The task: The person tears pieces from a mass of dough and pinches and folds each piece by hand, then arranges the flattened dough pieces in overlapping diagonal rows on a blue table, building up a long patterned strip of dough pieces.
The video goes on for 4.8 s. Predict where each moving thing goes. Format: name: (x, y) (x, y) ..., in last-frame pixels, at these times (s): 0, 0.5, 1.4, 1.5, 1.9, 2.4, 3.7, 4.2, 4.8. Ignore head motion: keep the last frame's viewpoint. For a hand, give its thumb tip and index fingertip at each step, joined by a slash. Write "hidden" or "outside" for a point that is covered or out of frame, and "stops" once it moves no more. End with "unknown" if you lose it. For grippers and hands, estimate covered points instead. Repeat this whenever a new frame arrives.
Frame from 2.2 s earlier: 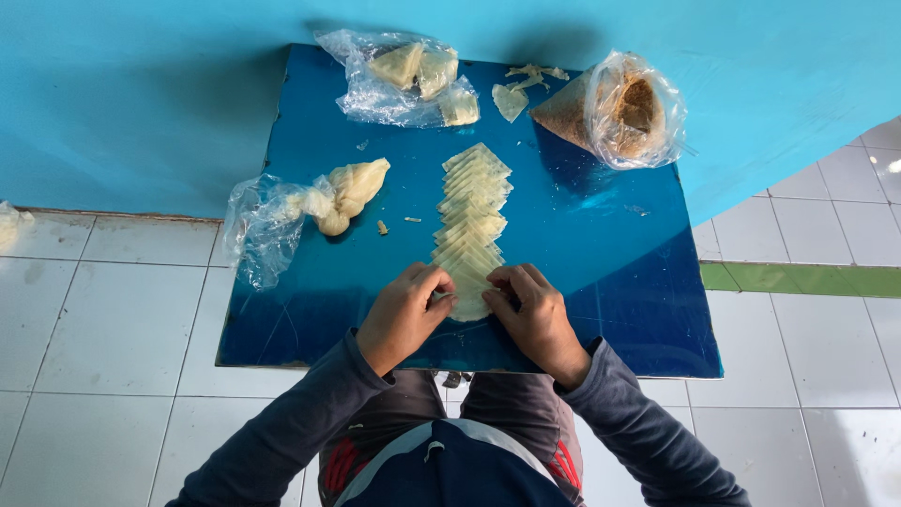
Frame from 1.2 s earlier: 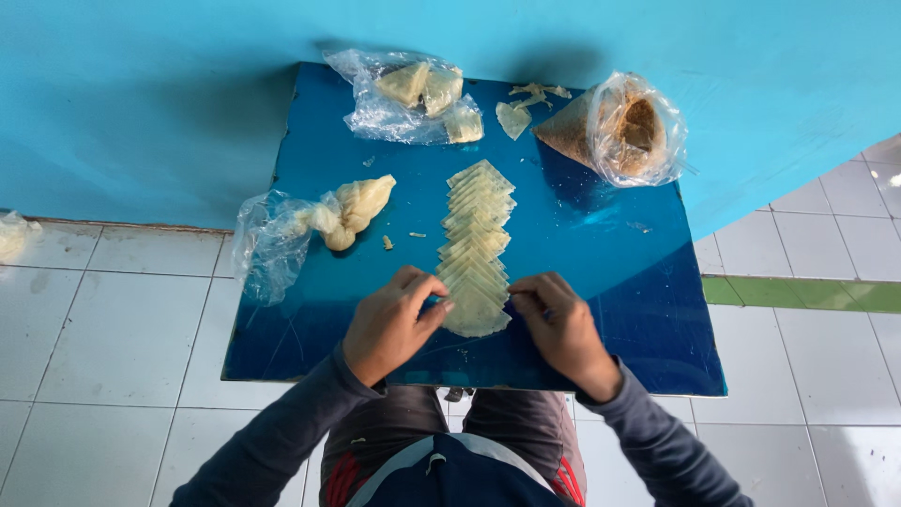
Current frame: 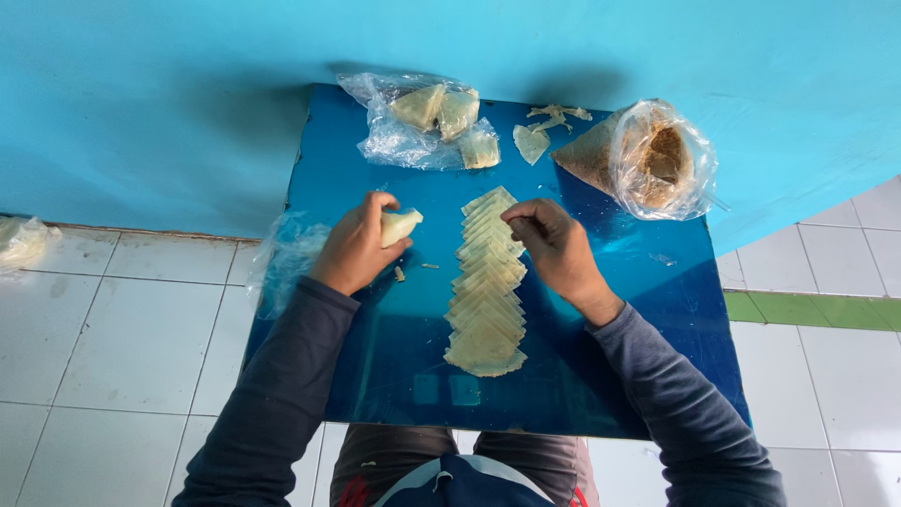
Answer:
left hand: (413, 238)/(396, 201) (407, 245)/(407, 218) (398, 244)/(397, 219) (398, 239)/(397, 217) (407, 237)/(390, 210) (435, 282)/(429, 256) (474, 357)/(470, 344) stops
right hand: (514, 224)/(505, 218) (449, 245)/(428, 218) (454, 248)/(427, 229) (457, 253)/(427, 240) (481, 254)/(462, 252) (527, 302)/(505, 305) (526, 332)/(489, 310) (514, 346)/(471, 330) (522, 318)/(471, 303)

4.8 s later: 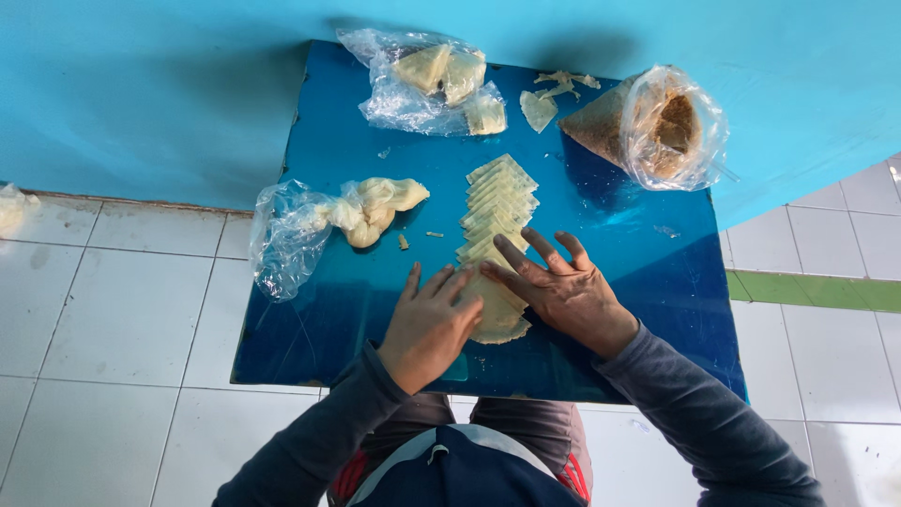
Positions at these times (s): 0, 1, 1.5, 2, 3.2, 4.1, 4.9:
left hand: (478, 320)/(475, 303) (481, 276)/(486, 234) (478, 275)/(479, 231) (478, 275)/(478, 230) (482, 276)/(476, 226) (487, 221)/(490, 193) (479, 219)/(483, 191)
right hand: (531, 283)/(481, 267) (536, 257)/(502, 233) (505, 273)/(496, 233) (484, 283)/(486, 230) (493, 264)/(490, 219) (526, 220)/(521, 188) (513, 228)/(508, 194)

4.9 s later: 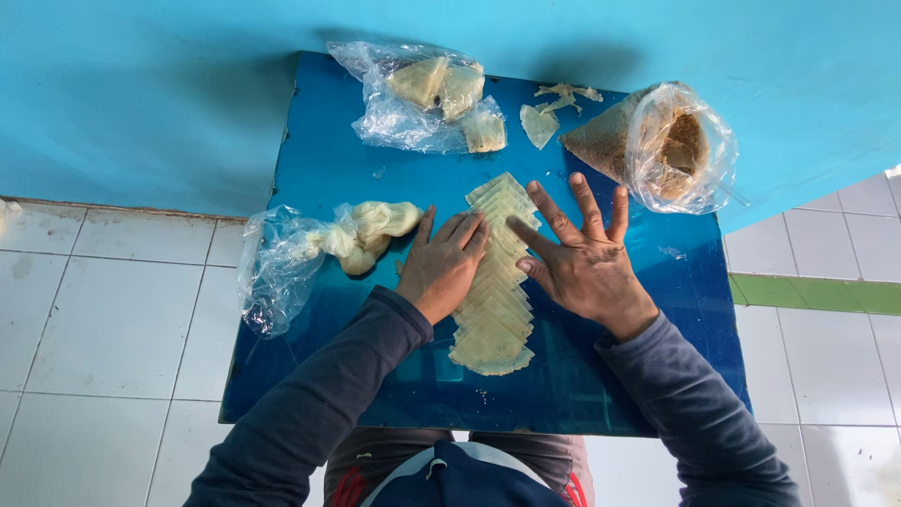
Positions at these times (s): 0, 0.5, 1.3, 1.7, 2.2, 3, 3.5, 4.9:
clear plastic piping bag of pale dough: (348, 238) (348, 238) (348, 238) (348, 238) (357, 230) (362, 227) (364, 226) (357, 231)
left hand: (480, 249)/(484, 219) (476, 251)/(485, 222) (478, 249)/(485, 221) (431, 238)/(437, 190) (420, 212)/(412, 191) (422, 207)/(415, 190) (420, 206)/(415, 187) (483, 253)/(495, 216)
right hand: (516, 261)/(511, 224) (509, 254)/(504, 219) (512, 236)/(513, 201) (539, 228)/(531, 196) (465, 228)/(443, 202) (459, 223)/(434, 199) (460, 224)/(436, 200) (544, 260)/(504, 233)

